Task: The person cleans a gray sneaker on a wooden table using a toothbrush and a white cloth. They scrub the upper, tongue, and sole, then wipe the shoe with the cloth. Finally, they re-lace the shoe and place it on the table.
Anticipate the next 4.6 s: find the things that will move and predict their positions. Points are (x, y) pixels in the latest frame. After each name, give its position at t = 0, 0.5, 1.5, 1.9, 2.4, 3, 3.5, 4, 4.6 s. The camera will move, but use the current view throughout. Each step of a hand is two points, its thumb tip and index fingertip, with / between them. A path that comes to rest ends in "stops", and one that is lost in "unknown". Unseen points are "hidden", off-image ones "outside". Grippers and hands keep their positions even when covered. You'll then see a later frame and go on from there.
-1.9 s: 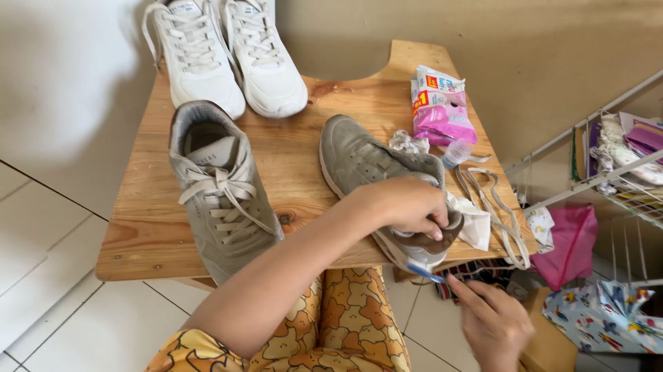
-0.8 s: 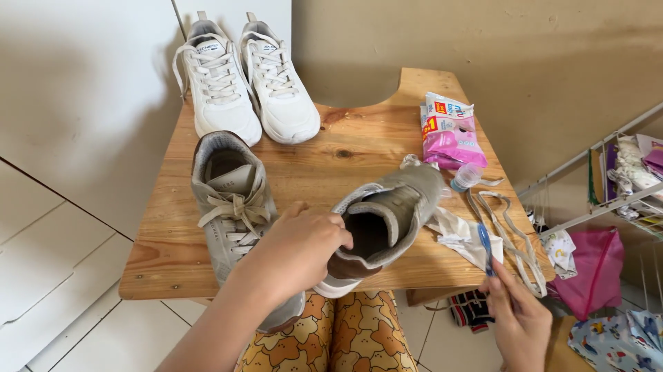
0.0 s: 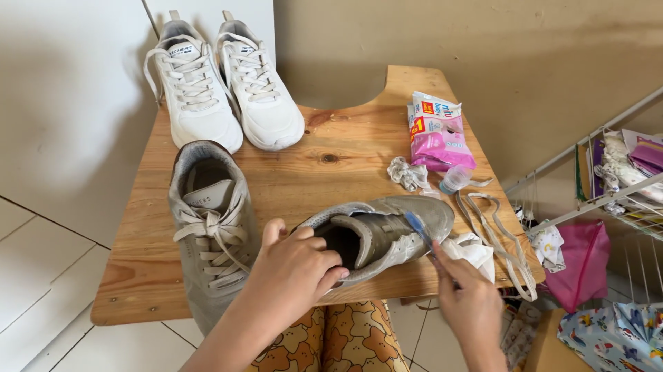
gray sneaker without laces: (373, 236) (371, 231) (371, 229) (373, 226) (368, 221) (353, 216) (337, 213) (338, 203) (332, 204)
blue toothbrush: (432, 246) (455, 240) (454, 226) (449, 221) (450, 233) (447, 218) (416, 228) (414, 214) (408, 242)
gray sneaker with laces: (214, 236) (214, 236) (214, 236) (214, 236) (214, 236) (208, 230) (195, 229) stops
left hand: (347, 274)/(332, 273) (350, 291)/(332, 276) (357, 290)/(332, 284) (363, 288)/(344, 279) (362, 284)/(348, 268) (323, 242)/(282, 211) (292, 214)/(267, 192) (293, 203)/(267, 182) (293, 208)/(263, 194)
right hand: (445, 263)/(441, 243) (454, 257)/(452, 246) (451, 242)/(456, 228) (448, 234)/(454, 219) (453, 255)/(458, 242) (447, 234)/(454, 221) (428, 237)/(428, 218) (419, 235)/(420, 217) (415, 257)/(410, 255)

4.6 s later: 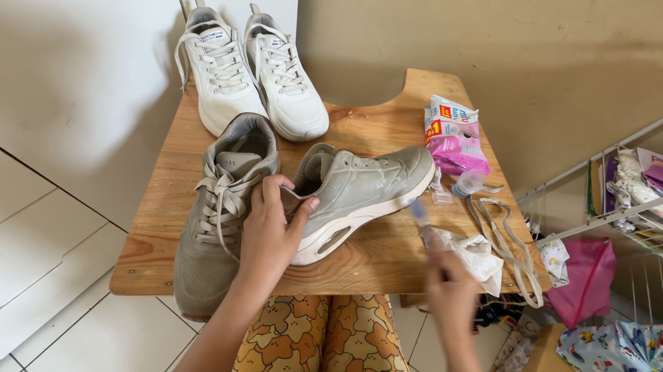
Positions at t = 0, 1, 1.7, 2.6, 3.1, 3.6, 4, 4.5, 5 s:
gray sneaker without laces: (354, 198) (369, 226) (357, 225) (354, 215) (363, 217) (351, 212) (345, 207) (345, 211) (349, 211)
blue toothbrush: (431, 238) (470, 228) stops
white cleaning cloth: (473, 258) (506, 249) (414, 181) (390, 195) (422, 168) (403, 185) (312, 204) (326, 181) (334, 187)
left hand: (317, 199)/(288, 184) (331, 238)/(297, 226) (319, 243)/(295, 237) (319, 241)/(301, 232) (332, 246)/(309, 219) (342, 211)/(317, 211) (320, 203)/(321, 199) (331, 203)/(334, 204) (327, 206)/(338, 203)
right hand: (428, 257)/(424, 255) (501, 242)/(498, 229) (418, 206)/(415, 195) (390, 217)/(390, 213) (419, 194)/(423, 177) (423, 194)/(422, 186) (352, 231)/(340, 213) (359, 213)/(346, 192) (361, 229)/(350, 206)

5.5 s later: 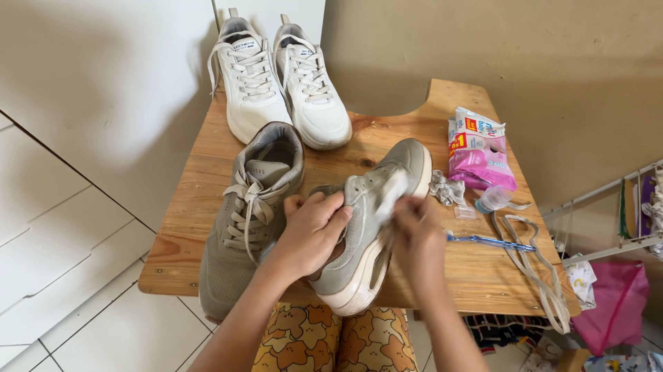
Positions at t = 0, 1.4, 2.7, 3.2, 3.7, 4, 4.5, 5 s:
gray sneaker without laces: (363, 219) (378, 213) (373, 222) (377, 245) (368, 256) (375, 251) (397, 260) (396, 260)
white cleaning cloth: (392, 194) (327, 294) (412, 199) (459, 190) (431, 260) (437, 287) (412, 229) (415, 321)
left hand: (348, 211)/(349, 213) (365, 208)/(355, 215) (367, 214)/(354, 223) (354, 258)/(344, 259) (329, 269)/(351, 266) (327, 245)/(356, 240) (419, 202)/(405, 188) (433, 216)/(400, 206)
right hand: (395, 220)/(389, 204) (350, 309)/(329, 300) (425, 214)/(421, 205) (467, 209)/(468, 198) (447, 285)/(434, 260) (447, 313)/(438, 294) (416, 238)/(418, 232) (422, 330)/(414, 325)

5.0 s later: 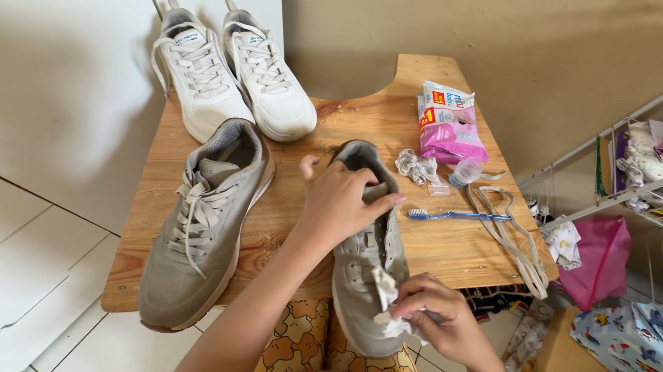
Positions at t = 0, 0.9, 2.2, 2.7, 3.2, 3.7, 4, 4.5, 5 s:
gray sneaker without laces: (368, 248) (352, 243) (324, 238) (324, 241) (322, 238) (326, 247) (335, 247) (338, 241) (338, 241)
white cleaning cloth: (395, 307) (390, 172) (366, 155) (366, 188) (321, 264) (304, 261) (322, 243) (338, 259) (277, 281)
left hand: (401, 199)/(369, 192) (358, 194)/(358, 177) (318, 178)/(323, 168) (315, 181)/(322, 172) (315, 181)/(318, 171) (336, 195)/(339, 187) (351, 201)/(355, 191) (362, 199)/(368, 191) (357, 195)/(364, 189)
right hand: (403, 316)/(393, 311) (397, 193)/(391, 178) (388, 167)/(386, 158) (386, 211)/(381, 202) (360, 297)/(351, 287) (358, 279)/(340, 268) (365, 235)/(355, 226) (379, 248)/(371, 237) (345, 253)/(339, 242)

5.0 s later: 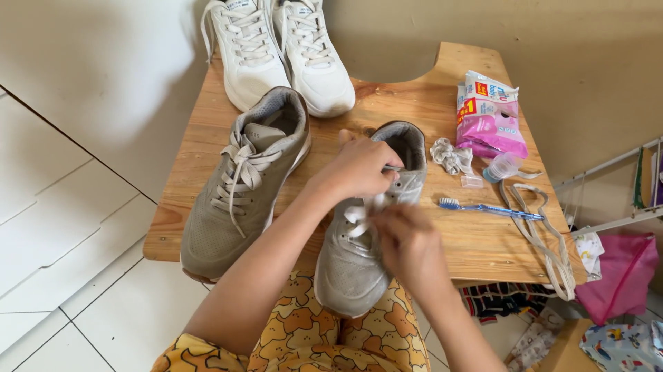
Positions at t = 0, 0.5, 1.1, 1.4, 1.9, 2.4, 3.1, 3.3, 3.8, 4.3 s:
gray sneaker without laces: (368, 219) (372, 216) (396, 221) (394, 220) (390, 215) (385, 217) (389, 225) (390, 224) stops
blue toothbrush: (491, 210) (491, 210) (491, 210) (491, 210) (491, 210) (491, 210) (538, 187) (479, 209) (454, 195) (465, 184)
white cleaning cloth: (363, 217) (357, 221) (413, 235) (452, 223) (466, 228) stops
left hand: (392, 177)/(399, 172) (393, 177)/(397, 174) (404, 175)/(391, 174) (409, 203)/(402, 177) (435, 269)/(454, 250) (367, 203)/(365, 200) (382, 187)/(385, 195) (384, 184)/(392, 191) (388, 184)/(395, 193) (382, 180)/(391, 187)
right hand: (378, 229)/(373, 217) (372, 231)/(365, 224) (439, 254)/(435, 243) (460, 235)/(461, 208) (405, 268)/(419, 220) (486, 217)/(491, 188) (547, 194)/(543, 197) (485, 195)/(487, 204) (455, 171)/(458, 195) (462, 169)/(461, 190)

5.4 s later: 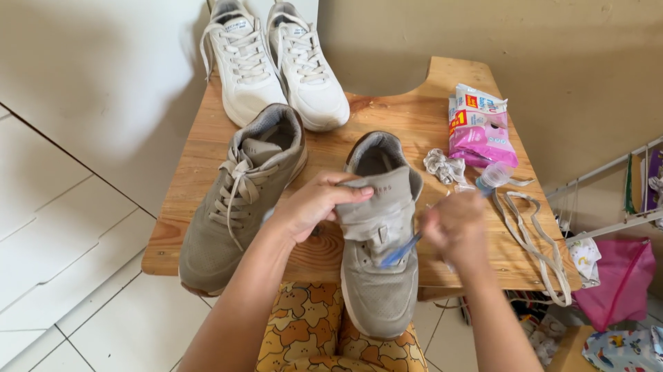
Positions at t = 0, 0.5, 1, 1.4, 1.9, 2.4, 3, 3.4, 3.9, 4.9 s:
gray sneaker without laces: (379, 232) (378, 228) (380, 212) (386, 211) (389, 203) (388, 206) (388, 206) (390, 202) (388, 205) (376, 210)
blue toothbrush: (425, 232) (424, 225) (453, 201) (447, 191) (461, 183) (423, 223) (424, 218) (460, 211) (437, 255) (472, 225)
left hand: (369, 192)/(375, 189) (375, 187)/(379, 184) (392, 168)/(389, 164) (405, 162)/(403, 158) (396, 154)/(396, 159) (399, 159)/(400, 156) (397, 158)/(398, 156) (399, 156)/(397, 157) (399, 156)/(398, 154) (374, 158)/(364, 169)
right hand: (433, 203)/(439, 217) (437, 205)/(440, 214) (458, 188)/(459, 209) (444, 177)/(447, 198) (459, 166)/(462, 194) (438, 193)/(451, 213) (438, 192)/(450, 214) (459, 192)/(458, 219) (441, 226)/(451, 249) (471, 179)/(471, 165)

